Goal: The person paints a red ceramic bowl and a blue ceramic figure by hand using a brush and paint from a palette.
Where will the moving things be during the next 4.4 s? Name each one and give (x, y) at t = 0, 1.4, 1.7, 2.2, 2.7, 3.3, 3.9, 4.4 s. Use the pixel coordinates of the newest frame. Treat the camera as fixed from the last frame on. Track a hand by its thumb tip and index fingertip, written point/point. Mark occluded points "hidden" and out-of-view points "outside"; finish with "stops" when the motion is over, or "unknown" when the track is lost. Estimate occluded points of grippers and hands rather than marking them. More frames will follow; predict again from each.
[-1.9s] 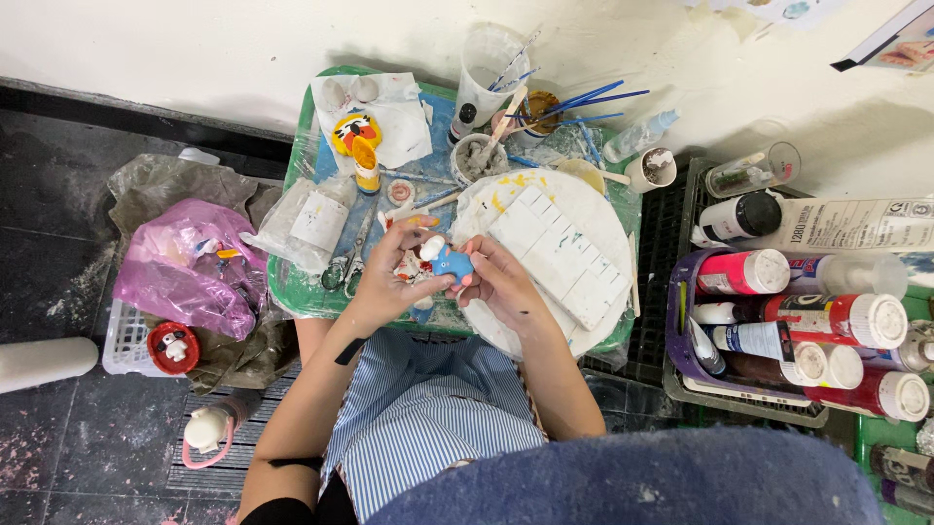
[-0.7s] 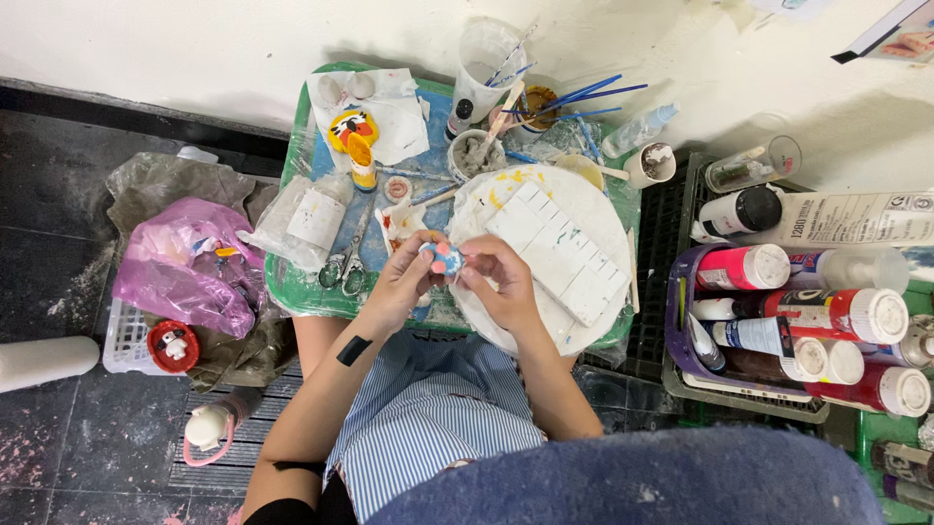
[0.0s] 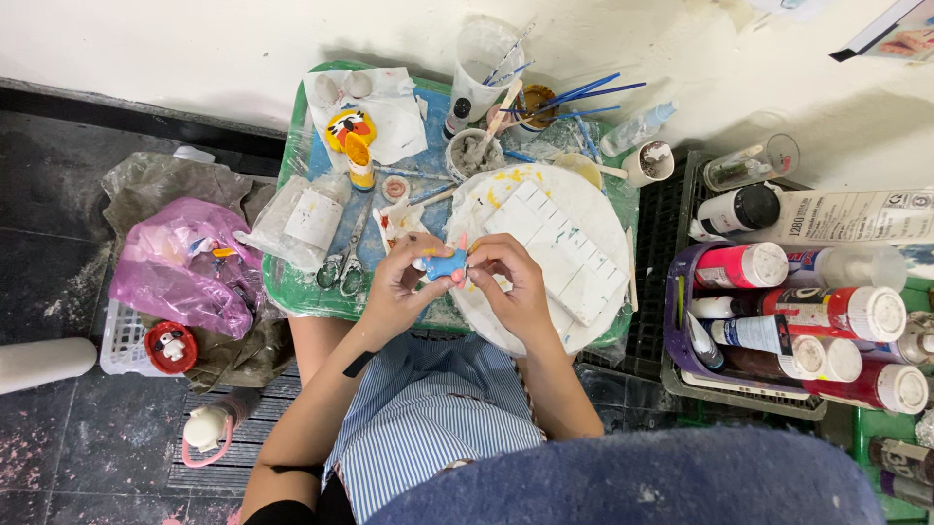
blue ceramic figure with white head: (442, 264) (446, 272) (444, 268) (407, 244) (501, 180) (570, 194) stops
left hand: (452, 283)/(447, 253) (456, 294)/(450, 263) (453, 291)/(448, 255) (416, 260)/(408, 224) (508, 198)/(510, 159) (561, 215)/(580, 173) (452, 255)/(447, 215) (419, 310)/(409, 272)
right hand: (471, 273)/(473, 261) (474, 277)/(475, 271) (474, 279)/(490, 273) (527, 283)/(548, 239) (539, 287)/(545, 259) (544, 302)/(548, 276) (541, 296)/(548, 276) (537, 293)/(544, 271)

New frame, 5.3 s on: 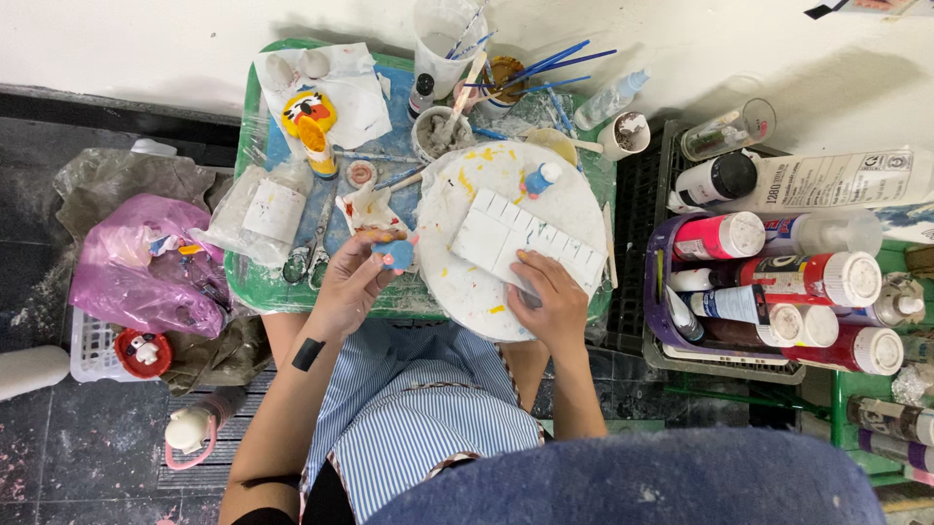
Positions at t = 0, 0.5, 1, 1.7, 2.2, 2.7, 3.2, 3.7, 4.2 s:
blue ceramic figure with pink limbs: (393, 255) (393, 254) (403, 258) (417, 262) (417, 262) (422, 263) (422, 263) stops
left hand: (381, 258)/(387, 240) (400, 268)/(393, 243) (408, 276)/(405, 242) (427, 279)/(427, 254) (429, 278)/(426, 251) (428, 281)/(430, 258) (428, 281)/(429, 259) (429, 285)/(435, 263) (431, 288)/(437, 266)
right hand: (514, 283)/(516, 266) (513, 284)/(517, 268) (488, 282)/(494, 268) (441, 281)/(461, 281) (442, 278)/(467, 277) (445, 279)/(470, 275) stops

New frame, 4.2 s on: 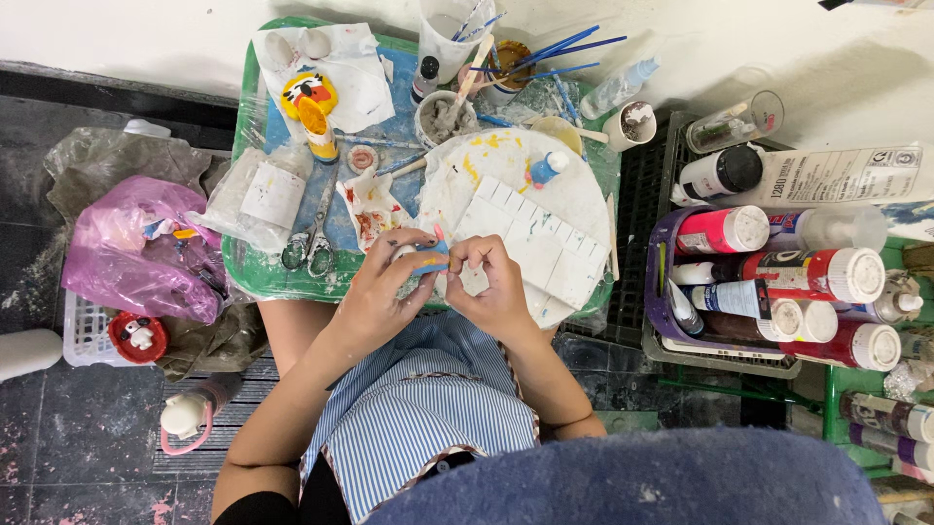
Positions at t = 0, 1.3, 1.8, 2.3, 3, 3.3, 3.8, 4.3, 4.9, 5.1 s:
blue ceramic figure with pink limbs: (429, 258) (427, 258) (422, 257) (426, 274) (432, 283) (431, 279) stops
left hand: (433, 279)/(439, 257) (429, 278)/(435, 250) (431, 273)/(434, 243) (434, 279)/(444, 263) stops
right hand: (449, 275)/(473, 263) (446, 273)/(468, 268) (444, 270)/(463, 268) (454, 276)/(473, 273) (454, 285)/(473, 286) (460, 286)/(487, 269) (460, 279)/(477, 271) (464, 274)/(475, 272) (458, 275)/(479, 276) (459, 276)/(487, 268)

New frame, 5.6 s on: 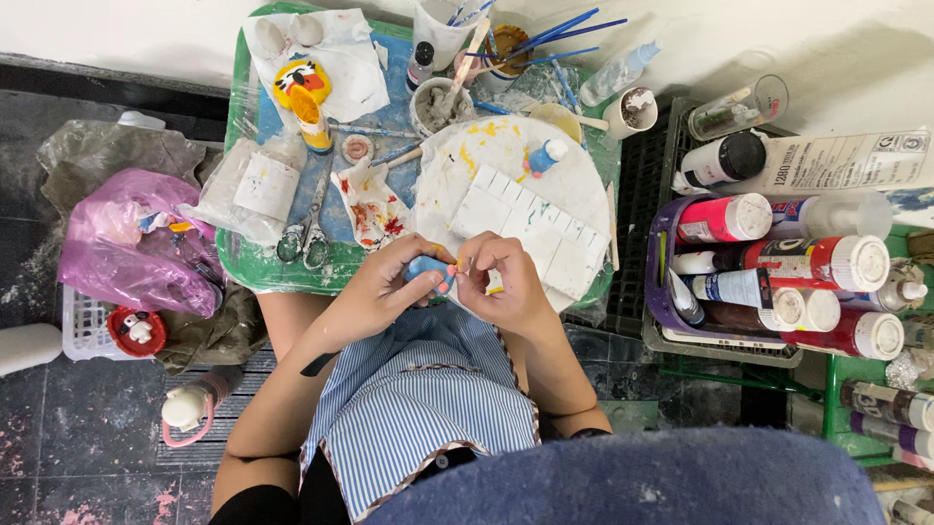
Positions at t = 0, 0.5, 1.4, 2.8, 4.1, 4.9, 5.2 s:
left hand: (439, 277)/(448, 263) (441, 271)/(450, 260) (429, 279)/(438, 260) (416, 256)/(429, 246) (427, 252)/(437, 250) (435, 267)/(449, 236) (439, 269)/(456, 236)
right hand: (458, 279)/(483, 261) (457, 266)/(477, 258) (568, 228)/(569, 224) (454, 275)/(454, 258) (446, 269)/(444, 256) (519, 271)/(528, 241) (522, 267)/(534, 237)

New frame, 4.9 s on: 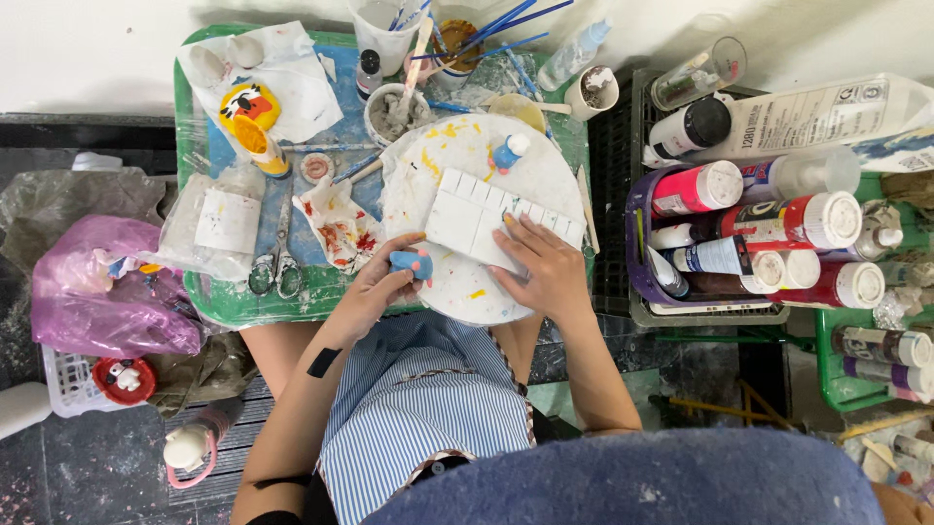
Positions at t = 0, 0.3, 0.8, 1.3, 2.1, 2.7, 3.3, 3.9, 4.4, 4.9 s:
blue ceramic figure with white head: (509, 152) (509, 152) (509, 152) (509, 152) (509, 152) (549, 178) (573, 214) (561, 215) stops
blue ceramic figure with pink limbs: (410, 264) (413, 263) (385, 257) (373, 253) (380, 259) (398, 264) (409, 266) (421, 275) (425, 272) (413, 268)
white folding paint palette: (504, 227) (506, 224) (485, 231) (449, 205) (441, 191) stops
left hand: (407, 272)/(419, 238) (412, 274)/(425, 237) (383, 265)/(379, 229) (372, 263)/(362, 228) (387, 275)/(375, 247) (403, 279)/(394, 252) (410, 279)/(408, 246) (423, 292)/(412, 256) (429, 284)/(411, 252) (419, 283)/(396, 249)
right hand: (493, 266)/(497, 234) (495, 261)/(502, 230) (527, 205)/(525, 190) (467, 158)/(468, 148) (541, 178)/(561, 151) (544, 187)/(557, 161) (599, 209)/(583, 195) (548, 222)/(574, 193) (450, 307)/(458, 262) (431, 312)/(435, 262)

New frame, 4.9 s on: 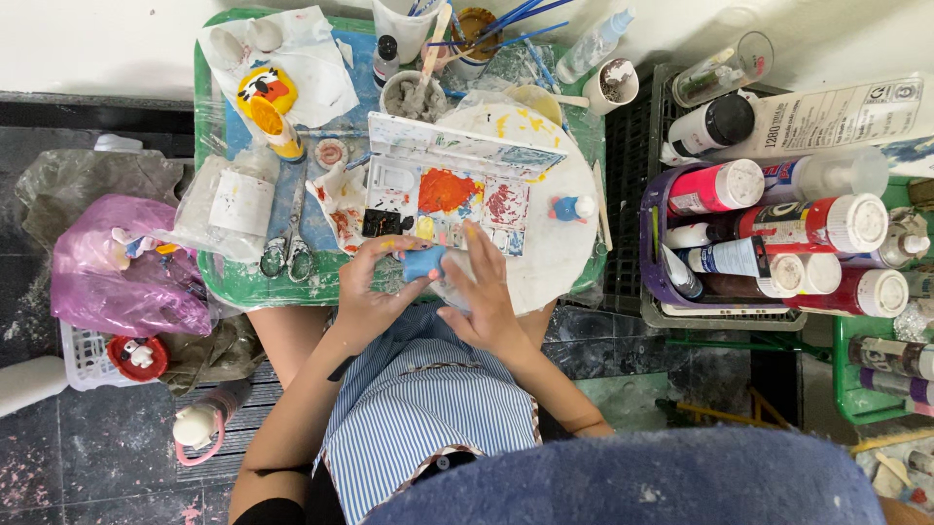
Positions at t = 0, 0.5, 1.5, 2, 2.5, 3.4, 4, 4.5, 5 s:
blue ceramic figure with pink limbs: (423, 262) (422, 265) (429, 277) (427, 274) (422, 269) (83, 418) (117, 410) (92, 413) (77, 398)
left hand: (429, 278)/(408, 243) (427, 280)/(408, 243) (432, 296)/(426, 256) (429, 292)/(419, 253) (425, 289)/(414, 252) (97, 416)/(76, 413) (112, 399)/(99, 413) (59, 402)/(68, 411) (25, 397)/(34, 378)
right hand: (440, 307)/(446, 257) (442, 307)/(447, 261) (455, 274)/(459, 267) (438, 292)/(441, 281) (437, 283)/(444, 273) (204, 387)/(174, 365) (182, 402)/(169, 387) (186, 392)/(177, 379) (147, 380)/(128, 357)

